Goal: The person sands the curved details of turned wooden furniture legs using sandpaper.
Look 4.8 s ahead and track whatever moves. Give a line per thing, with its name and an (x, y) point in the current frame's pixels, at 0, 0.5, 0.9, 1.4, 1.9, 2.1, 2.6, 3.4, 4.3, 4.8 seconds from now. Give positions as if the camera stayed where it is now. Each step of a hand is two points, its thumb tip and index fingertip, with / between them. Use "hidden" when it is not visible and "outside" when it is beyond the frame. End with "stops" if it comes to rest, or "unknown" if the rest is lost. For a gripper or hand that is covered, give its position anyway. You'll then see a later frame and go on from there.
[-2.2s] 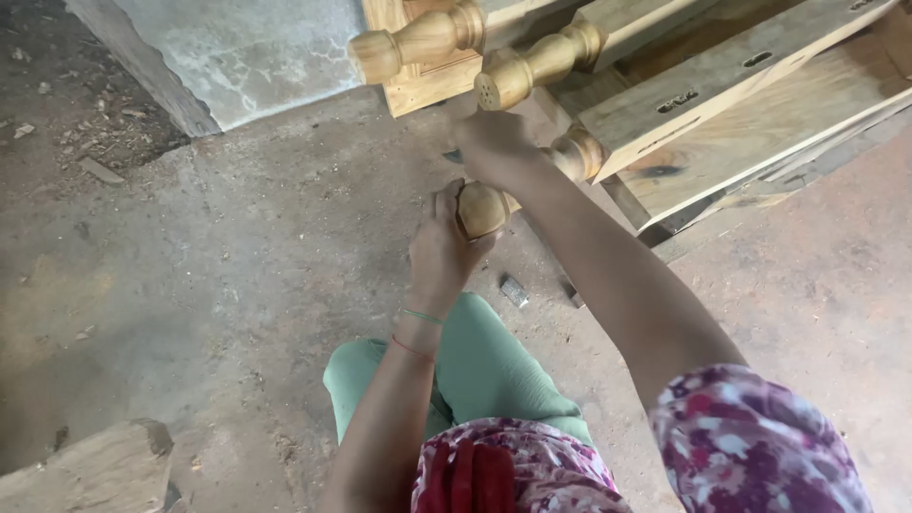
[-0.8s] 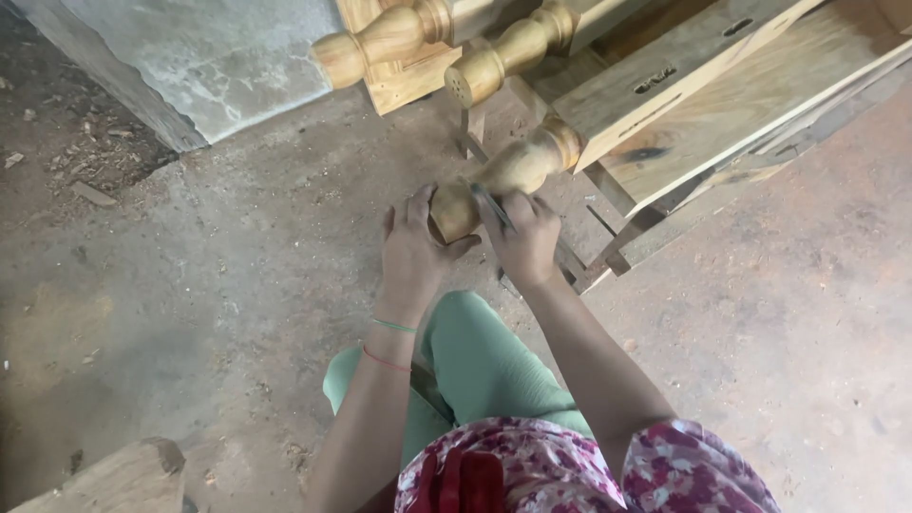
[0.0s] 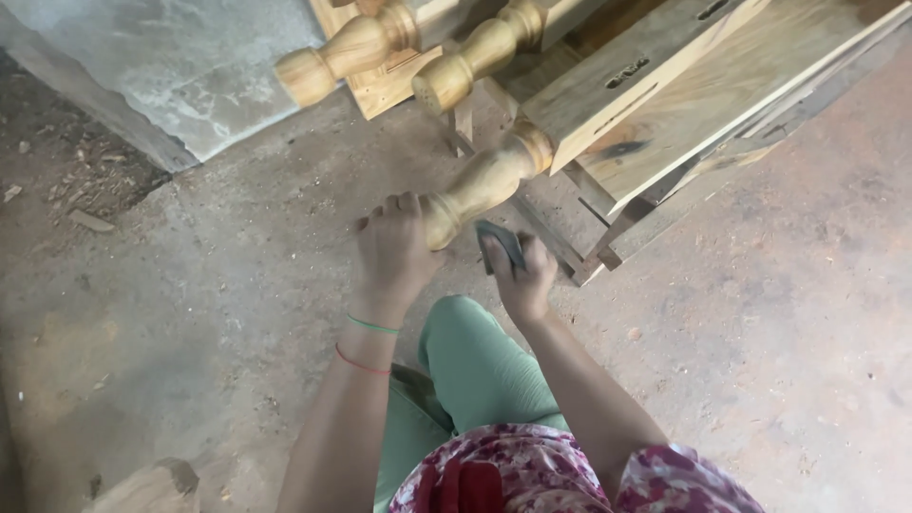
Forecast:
folded gray-blue sandpaper: (500, 242) (468, 205) (431, 172) (401, 157) (407, 162) (443, 172) (513, 268) (403, 175) (432, 173) (437, 156)
left hand: (451, 257)/(413, 209) (441, 248)/(411, 206) (437, 241)/(411, 207) (439, 244)/(399, 196) (440, 241)/(406, 197) (443, 241)/(411, 198) (465, 255)/(437, 196) (459, 250)/(402, 208) (473, 247)/(449, 224) (469, 246)/(439, 214)
right hand: (491, 240)/(510, 246) (455, 202)/(475, 209) (428, 172)/(441, 172) (419, 157)/(410, 148) (432, 157)/(429, 155) (436, 172)/(447, 162) (505, 264)/(514, 269) (433, 166)/(431, 165) (446, 184)/(454, 182) (448, 167)/(462, 166)

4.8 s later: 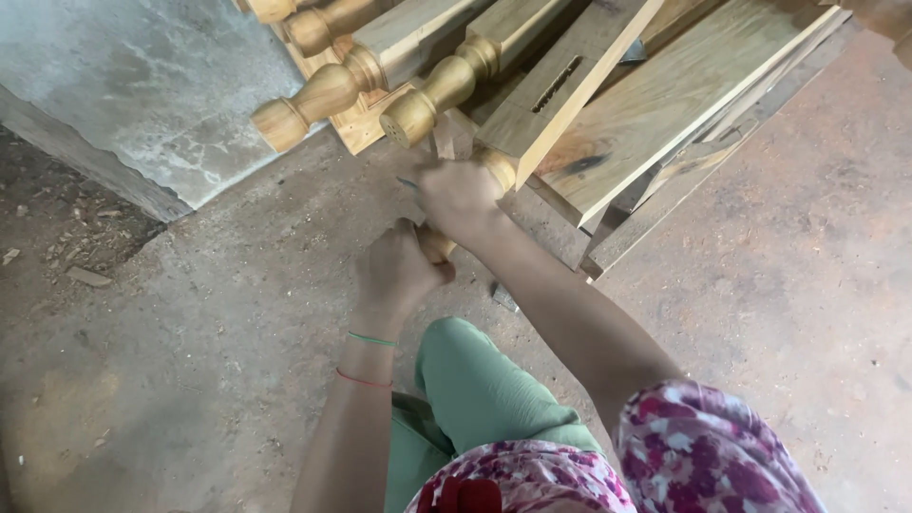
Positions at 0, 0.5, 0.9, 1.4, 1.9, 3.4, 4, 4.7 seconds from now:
folded gray-blue sandpaper: (410, 184) (433, 178) (464, 180) (481, 195) (466, 214) (478, 244) (462, 245) (423, 231)
left hand: (447, 268)/(416, 240) (449, 266)/(406, 229) (438, 272)/(405, 232) (438, 271)/(402, 232) (439, 270)/(401, 226) (444, 272)/(405, 233) (437, 278)/(399, 232) (444, 280)/(404, 249)
right hand: (422, 194)/(435, 191) (427, 187)/(440, 176) (451, 184)/(478, 186) (465, 189)/(479, 207) (462, 209)/(480, 211) (464, 241)/(481, 246) (453, 237)/(472, 246) (413, 231)/(425, 219)

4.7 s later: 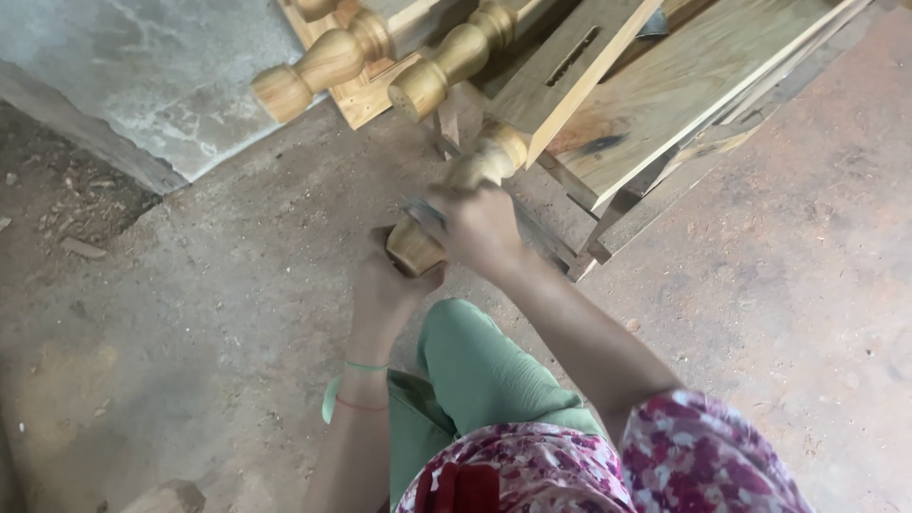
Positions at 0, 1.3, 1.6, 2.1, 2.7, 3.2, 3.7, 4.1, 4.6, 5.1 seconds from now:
turned wooden furniture leg with mortise slots: (553, 87) (555, 87) (556, 82) (550, 87) (555, 89) (545, 94) (541, 101) (539, 109) (546, 102) (537, 110)
folded gray-blue sandpaper: (426, 217) (419, 272) (442, 208) (401, 250) (374, 238) (559, 131) (470, 180) (468, 186) (447, 166) (460, 175)
left hand: (446, 267)/(405, 234) (453, 262)/(424, 239) (458, 263)/(421, 242) (454, 256)/(416, 217) (444, 261)/(416, 240) (461, 251)/(404, 180) (453, 223)/(426, 158) (451, 238)/(425, 197) (442, 231)/(425, 204) (441, 233)/(419, 198)
right hand: (416, 217)/(428, 204) (419, 279)/(431, 266) (428, 204)/(459, 207) (416, 265)/(404, 242) (384, 234)/(390, 234) (576, 126)/(566, 146) (484, 203)/(473, 176) (482, 191)/(465, 161) (454, 170)/(450, 162) (458, 168)/(453, 165)

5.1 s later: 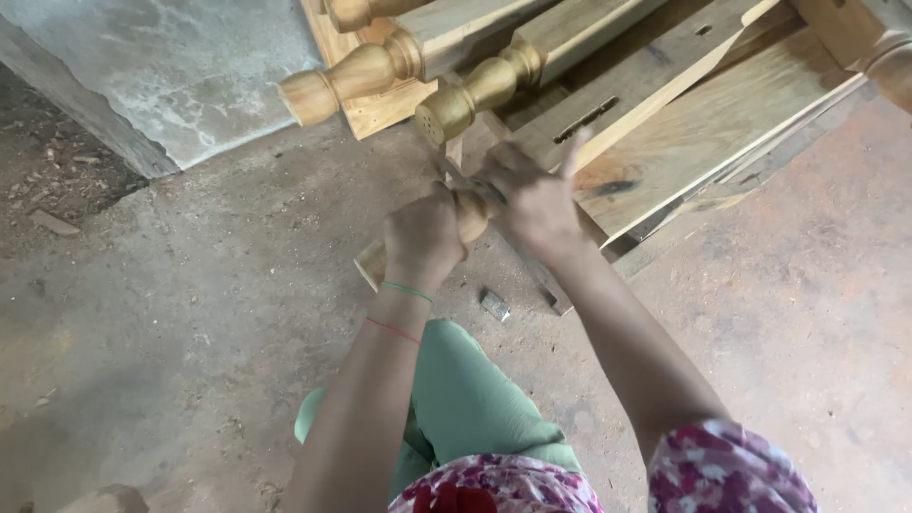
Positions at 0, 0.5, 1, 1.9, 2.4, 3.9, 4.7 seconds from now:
folded gray-blue sandpaper: (484, 190) (451, 177) (484, 194) (515, 247) (511, 218) (477, 189) (456, 167)
right hand: (484, 183)/(480, 180) (463, 181)/(469, 185) (487, 192)/(482, 177) (512, 235)/(515, 221) (514, 202)/(501, 187) (480, 181)/(474, 167) (451, 175)/(450, 148)

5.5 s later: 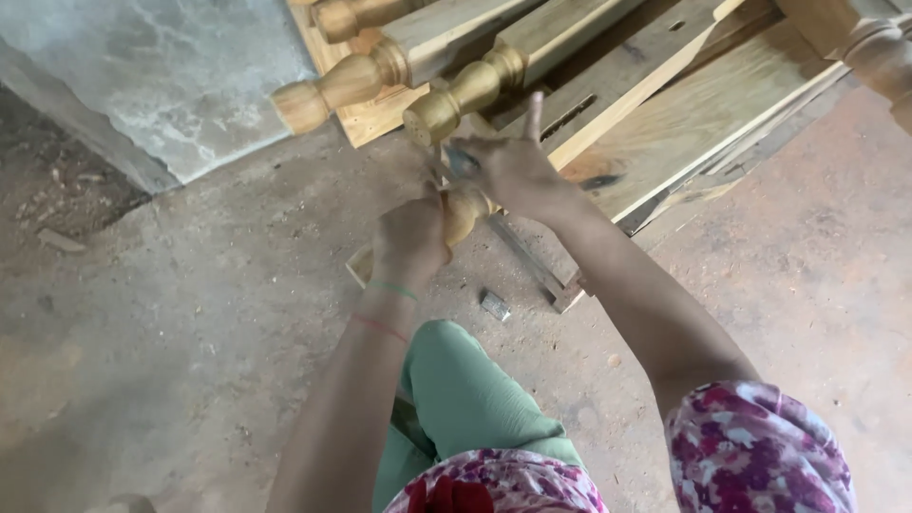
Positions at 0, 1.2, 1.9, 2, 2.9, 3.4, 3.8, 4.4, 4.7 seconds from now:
turned wooden furniture leg with mortise slots: (549, 140) (548, 138) (548, 139) (548, 141) (576, 153) (570, 167) (562, 167) stops
folded gray-blue sandpaper: (459, 160) (533, 219) (482, 170) (480, 173) (553, 201) (512, 250) (485, 201) (465, 183) (497, 202)
left hand: (441, 252)/(426, 186) (440, 231)/(436, 200) (441, 252)/(433, 199) (438, 266)/(424, 214) (407, 308)/(404, 237) (416, 315)/(415, 239) (461, 274)/(439, 220) (462, 269)/(447, 226) (455, 265)/(448, 222)
right hand: (468, 174)/(455, 139) (533, 226)/(521, 211) (479, 184)/(467, 155) (470, 178)/(459, 154) (553, 203)/(548, 181) (513, 241)/(505, 229) (484, 184)/(485, 164) (479, 191)/(474, 185) (511, 207)/(504, 177)

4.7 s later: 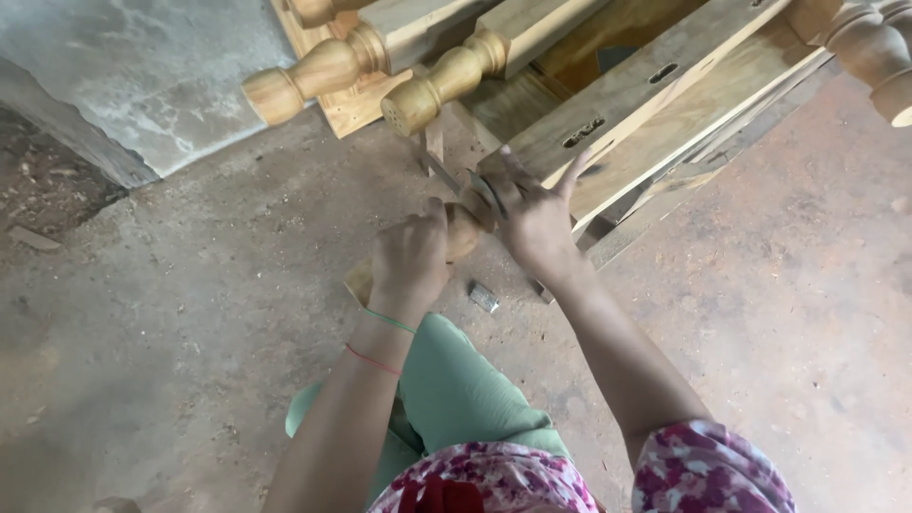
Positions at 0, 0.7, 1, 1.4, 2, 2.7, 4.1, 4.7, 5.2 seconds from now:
folded gray-blue sandpaper: (484, 195) (450, 167) (479, 194) (508, 235) (473, 195) (475, 210) (492, 228) (522, 235) (468, 189)
left hand: (443, 261)/(434, 217) (449, 261)/(431, 212) (451, 262)/(435, 211) (448, 260)/(427, 198) (448, 260)/(430, 213) (444, 259)/(426, 206) (449, 263)/(432, 210) (450, 265)/(433, 204) (451, 263)/(433, 219)
right hand: (500, 200)/(491, 168) (477, 168)/(454, 149) (471, 199)/(469, 172) (511, 229)/(509, 203) (489, 194)/(486, 179) (489, 199)/(477, 181) (497, 219)/(486, 198) (518, 229)/(515, 222) (465, 182)/(461, 162)

